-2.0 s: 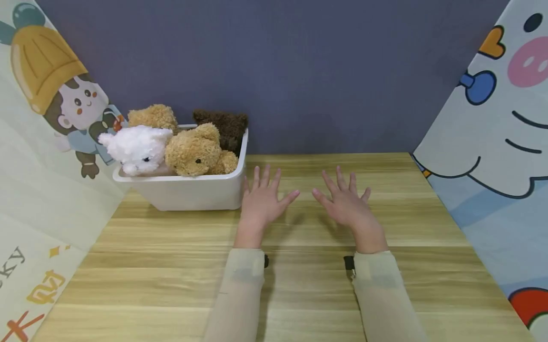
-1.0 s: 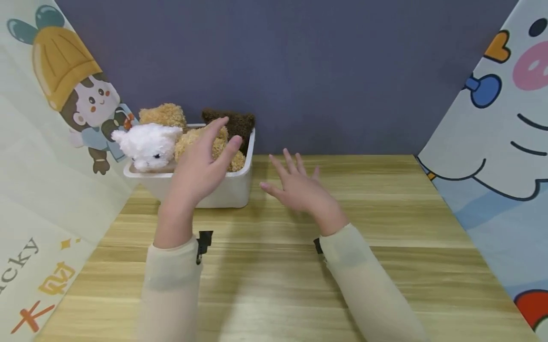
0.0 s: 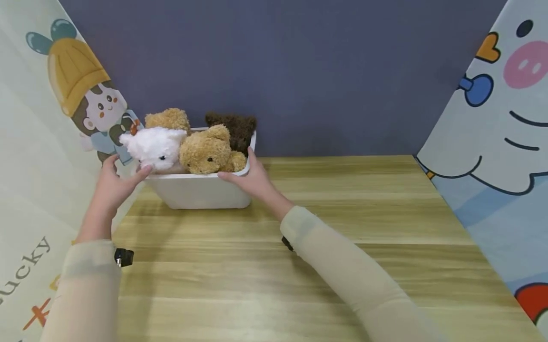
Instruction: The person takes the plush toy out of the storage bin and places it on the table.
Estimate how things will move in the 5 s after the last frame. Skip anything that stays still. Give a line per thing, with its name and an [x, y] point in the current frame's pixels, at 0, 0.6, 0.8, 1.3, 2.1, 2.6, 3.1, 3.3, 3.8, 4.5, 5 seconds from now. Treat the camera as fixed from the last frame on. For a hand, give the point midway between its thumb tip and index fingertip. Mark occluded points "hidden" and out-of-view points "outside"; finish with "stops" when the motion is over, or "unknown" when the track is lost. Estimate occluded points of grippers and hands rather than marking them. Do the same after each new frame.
left hand: [128, 158] [157, 163] [154, 161] [154, 161] [156, 162] [163, 164] stops

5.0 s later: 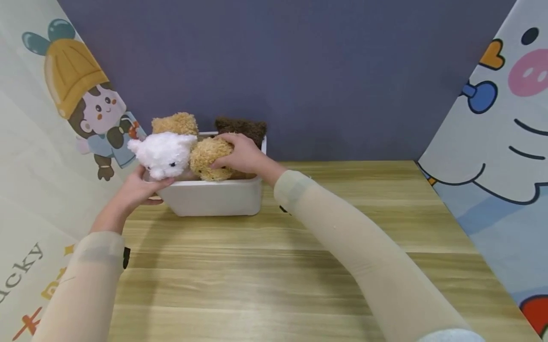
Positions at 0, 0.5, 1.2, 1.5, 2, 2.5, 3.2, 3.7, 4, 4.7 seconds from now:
tan teddy bear: [215, 161] [219, 160] [228, 154] [229, 152] [230, 149] [230, 140] [234, 132] [247, 117] [257, 104] [292, 82]
right hand: [211, 150] [215, 146] [225, 132] [226, 129] [228, 122] [230, 106] [241, 93] [262, 74] [279, 60] [316, 35]

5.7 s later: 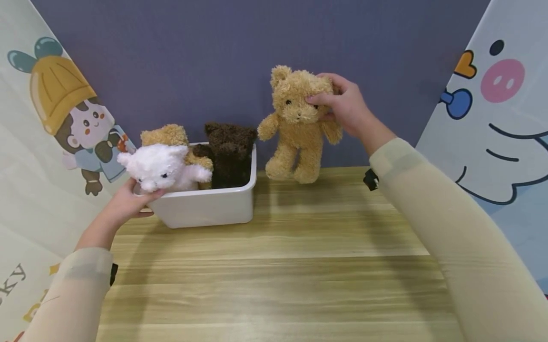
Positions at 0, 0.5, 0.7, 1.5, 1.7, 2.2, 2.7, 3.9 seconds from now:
tan teddy bear: [299, 125] [302, 141] [302, 147] [297, 160] [295, 162] [292, 170] [290, 166] [290, 165]
right hand: [311, 85] [311, 105] [310, 112] [304, 129] [301, 134] [302, 146] [301, 141] [286, 108]

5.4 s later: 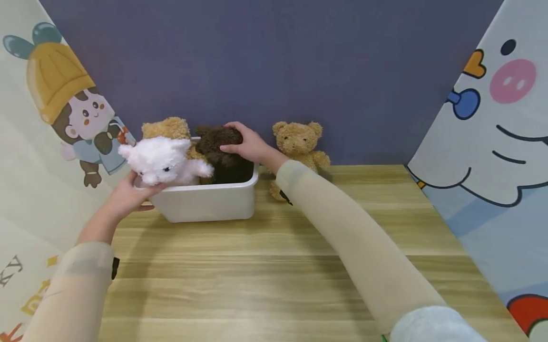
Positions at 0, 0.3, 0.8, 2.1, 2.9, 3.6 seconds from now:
dark brown teddy bear: [224, 155] [226, 154] [228, 153] [237, 130] [258, 111] [288, 103]
right hand: [222, 134] [224, 134] [228, 133] [242, 96] [284, 67] [322, 60]

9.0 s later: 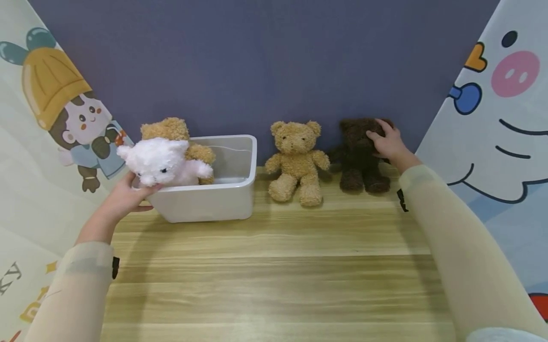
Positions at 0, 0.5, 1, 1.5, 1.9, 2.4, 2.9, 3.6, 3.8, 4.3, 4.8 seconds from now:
right hand: [378, 121] [375, 123] [375, 126] [384, 110] [372, 86] [320, 77] [260, 88] [184, 118] [172, 128] [157, 147] [152, 150]

